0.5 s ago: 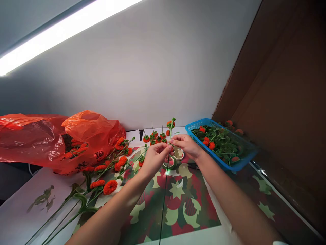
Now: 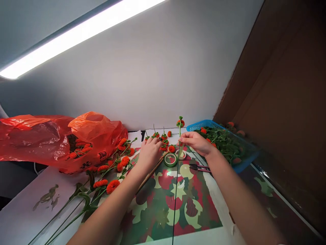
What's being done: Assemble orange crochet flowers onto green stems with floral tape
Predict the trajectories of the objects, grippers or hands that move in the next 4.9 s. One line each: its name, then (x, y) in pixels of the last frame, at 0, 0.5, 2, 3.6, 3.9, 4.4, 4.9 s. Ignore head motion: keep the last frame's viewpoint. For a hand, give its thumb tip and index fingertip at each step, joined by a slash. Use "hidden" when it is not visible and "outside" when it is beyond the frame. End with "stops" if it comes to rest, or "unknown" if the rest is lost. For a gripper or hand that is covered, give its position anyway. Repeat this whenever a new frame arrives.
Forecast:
long green stem with orange crochet flower: (179, 147) (177, 148) (171, 154) (168, 151) (168, 155) (169, 155) (166, 157)
short orange crochet flower sprig: hidden (156, 135) (163, 138) (154, 135) (159, 137) stops
left hand: (159, 149)/(163, 146) (160, 142)/(161, 146) (170, 144)/(167, 144) (164, 142)/(160, 140) (168, 145)/(165, 142) (165, 142)/(163, 143) (165, 144)/(160, 141)
right hand: (177, 140)/(180, 142) (175, 142)/(179, 146) (169, 147)/(171, 150) (163, 148)/(167, 148) (167, 148)/(168, 149) (166, 149)/(170, 150) (163, 150)/(167, 152)

